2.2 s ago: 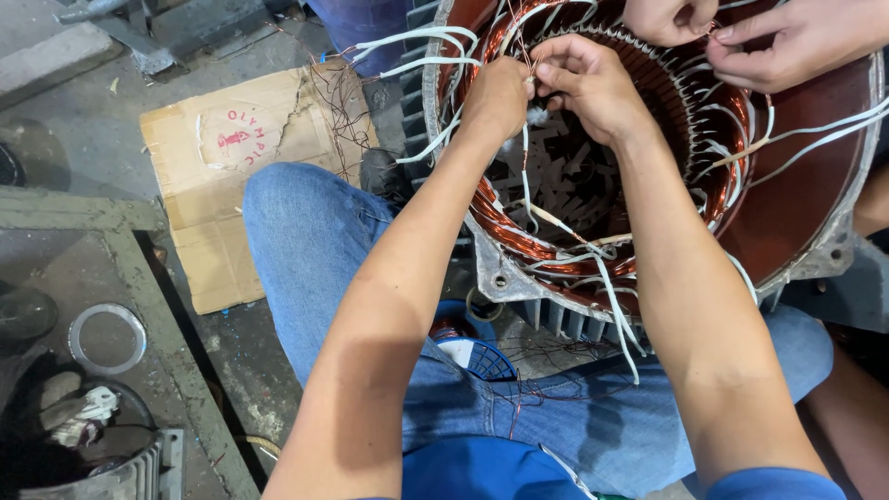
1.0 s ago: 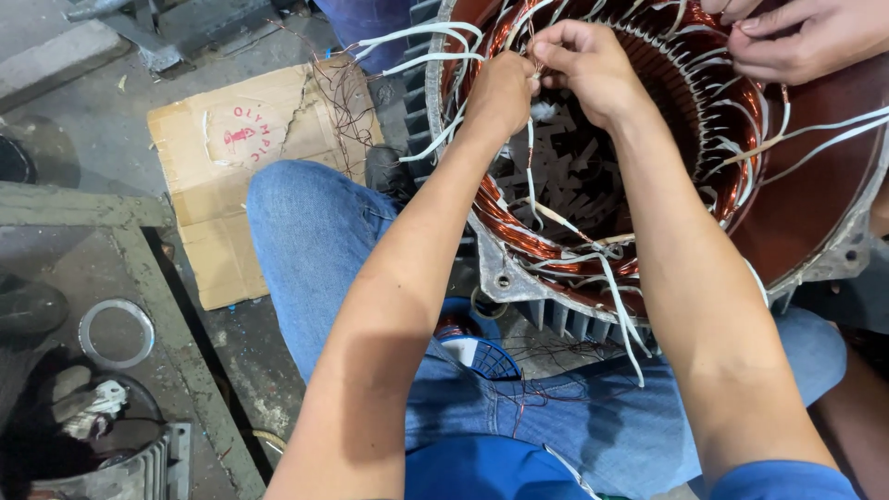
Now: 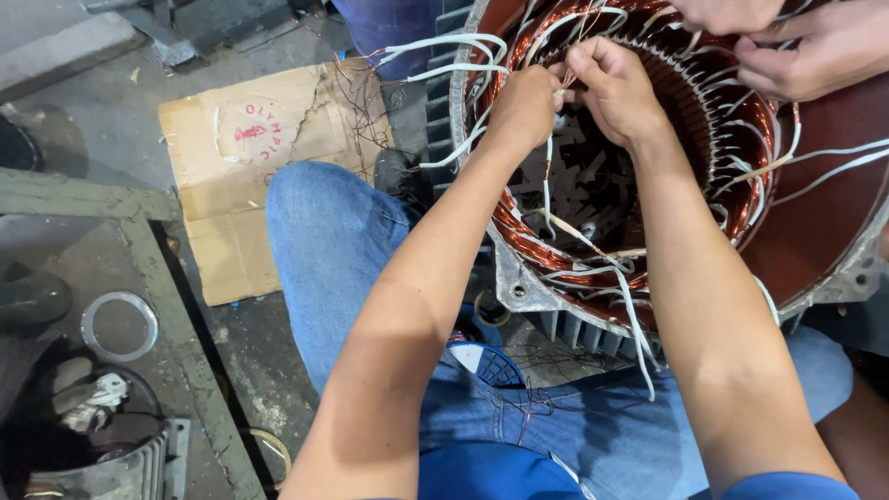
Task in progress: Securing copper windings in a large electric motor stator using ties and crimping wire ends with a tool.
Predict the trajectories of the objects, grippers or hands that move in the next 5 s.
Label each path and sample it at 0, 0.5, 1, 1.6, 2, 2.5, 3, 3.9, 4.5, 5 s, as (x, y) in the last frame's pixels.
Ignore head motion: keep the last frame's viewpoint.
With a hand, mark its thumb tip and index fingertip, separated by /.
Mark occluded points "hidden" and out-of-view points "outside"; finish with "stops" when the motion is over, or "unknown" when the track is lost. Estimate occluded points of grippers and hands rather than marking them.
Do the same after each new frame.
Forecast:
sleeved copper wire leads: (563, 86) (555, 66) (557, 56) (566, 54) (562, 43) (572, 57) (581, 79) (584, 74) (565, 82) (561, 103)
left hand: (553, 102)/(554, 119) (547, 83)/(547, 69) (552, 54)/(551, 57) (571, 42)/(560, 51) (555, 27)/(552, 57) (574, 47)/(574, 59) (590, 63)/(601, 76) (595, 35)/(603, 45) (588, 13)/(602, 10) (564, 85)/(565, 97)
right hand: (574, 53)/(572, 64) (570, 61)/(558, 42) (570, 76)/(567, 54) (573, 67)/(573, 60) (563, 81)/(563, 74) (582, 76)/(577, 69) (575, 67)/(575, 69) (573, 89)/(571, 89) (571, 86)/(561, 73) (565, 100)/(560, 89)

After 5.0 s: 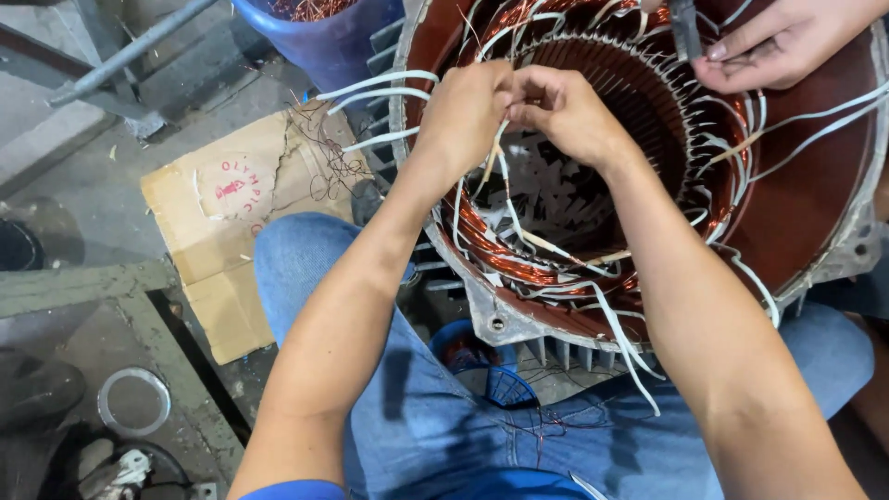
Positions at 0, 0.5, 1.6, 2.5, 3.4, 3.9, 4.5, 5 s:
sleeved copper wire leads: (506, 118) (497, 119) (513, 99) (498, 123) (503, 113) stops
left hand: (505, 100)/(508, 113) (499, 85)/(509, 83) (509, 117)/(498, 127) (498, 126)/(494, 128) (501, 109)/(504, 116) (513, 110)/(523, 118) (510, 122)/(513, 119) (505, 110)/(505, 109)
right hand: (511, 113)/(503, 103) (532, 129)/(516, 94) (535, 63)/(539, 64) (513, 112)/(506, 106) (516, 108)/(513, 96) (519, 105)/(523, 99) (530, 102)/(526, 97) (523, 104)/(520, 83)

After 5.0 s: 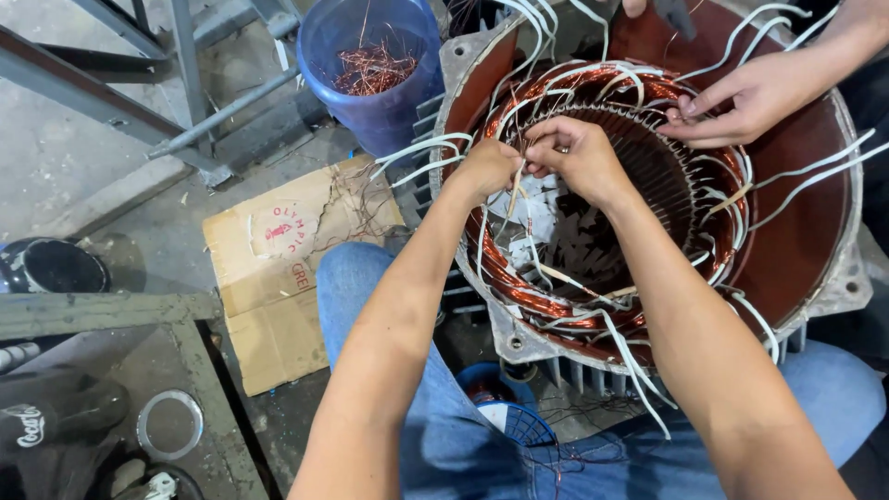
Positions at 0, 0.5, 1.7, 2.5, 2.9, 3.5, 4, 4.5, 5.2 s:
left hand: (518, 161)/(518, 161) (517, 161)/(524, 158) (518, 167)/(524, 180) (516, 166)/(523, 178) (523, 165)/(527, 176) (523, 166)/(528, 177) (517, 166)/(522, 171) (516, 168)/(522, 181) (506, 172)/(513, 185)
right hand: (530, 153)/(528, 137) (525, 156)/(532, 142) (523, 161)/(528, 151) (541, 132)/(530, 127) (535, 146)/(534, 162) (527, 141)/(535, 157) (530, 124)/(535, 161) (591, 254)/(592, 250) outside

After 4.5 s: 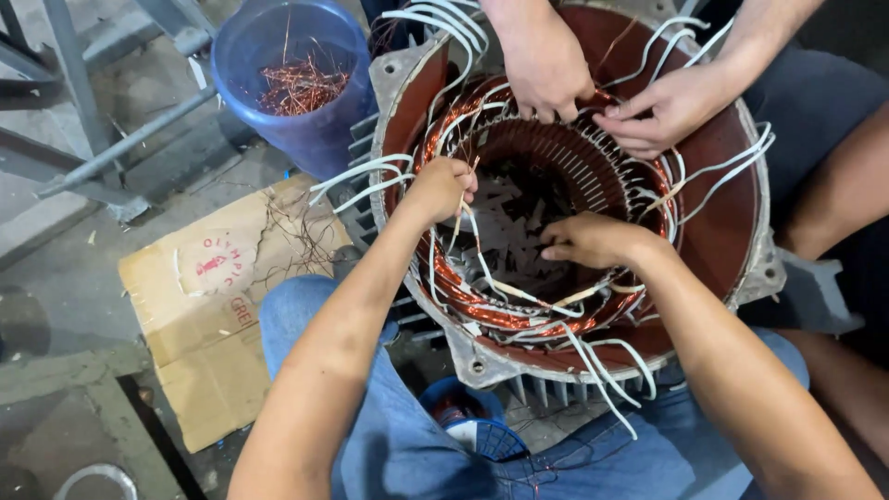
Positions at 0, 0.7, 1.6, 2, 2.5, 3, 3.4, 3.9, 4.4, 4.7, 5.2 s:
black and yellow pliers: hidden hidden (825, 361) (709, 484) (541, 210) (502, 184) (495, 180) (501, 175) (497, 176) (526, 220) (799, 237)
right hand: (552, 256)/(552, 251) (580, 0)/outside outside (764, 434)/(724, 443) (540, 261)/(551, 244) (508, 218)/(509, 198) (508, 220)/(514, 196) (515, 213)/(520, 180) (502, 201)/(517, 208) (543, 241)/(557, 236) (779, 289)/(823, 236)

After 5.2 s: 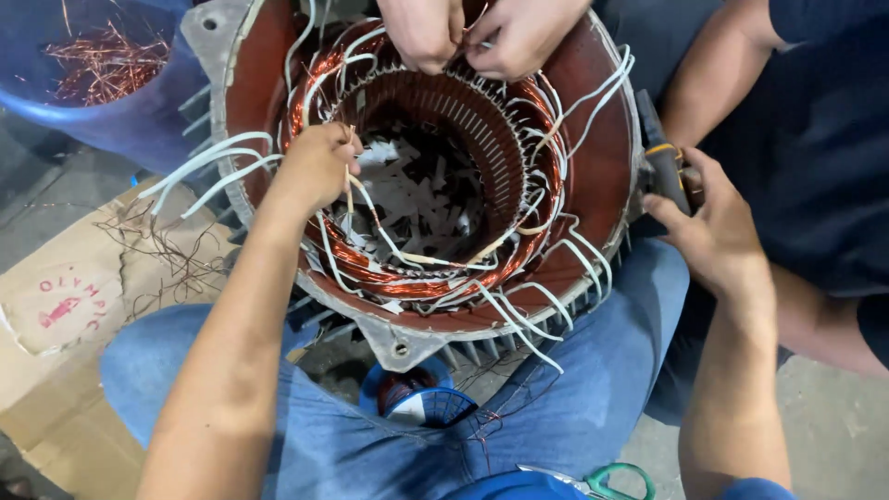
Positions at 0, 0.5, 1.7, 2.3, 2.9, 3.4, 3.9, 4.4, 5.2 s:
black and yellow pliers: (661, 156) (635, 193) stops
sleeved copper wire leads: (349, 147) (353, 149) (353, 167) (349, 164) (345, 157) (342, 149) (348, 149) (341, 156) (341, 163)
left hand: (346, 146)/(362, 153) (347, 152)/(365, 159) (358, 159)/(369, 161) (341, 163)/(355, 151) (344, 155)/(347, 154) (352, 159)/(356, 164) (350, 161)/(354, 163) (338, 153)/(346, 156) (334, 158)/(354, 165)
right hand: (653, 208)/(680, 150) (622, 194)/(678, 147) (356, 134)/(345, 127) (382, 155)/(357, 164) (369, 147)/(360, 167) (355, 147)/(345, 150) (357, 149)/(355, 137) (353, 144)/(351, 127) (347, 143)/(343, 139)

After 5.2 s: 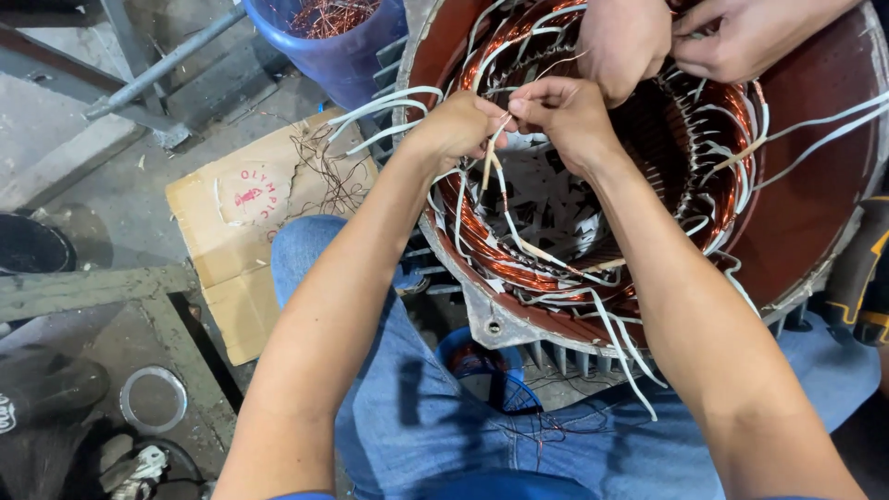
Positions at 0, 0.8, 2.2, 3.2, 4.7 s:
left hand: (497, 118)/(513, 130) (498, 109)/(508, 122) (492, 131)/(496, 138) (491, 126)/(504, 141) (498, 133)/(505, 135)

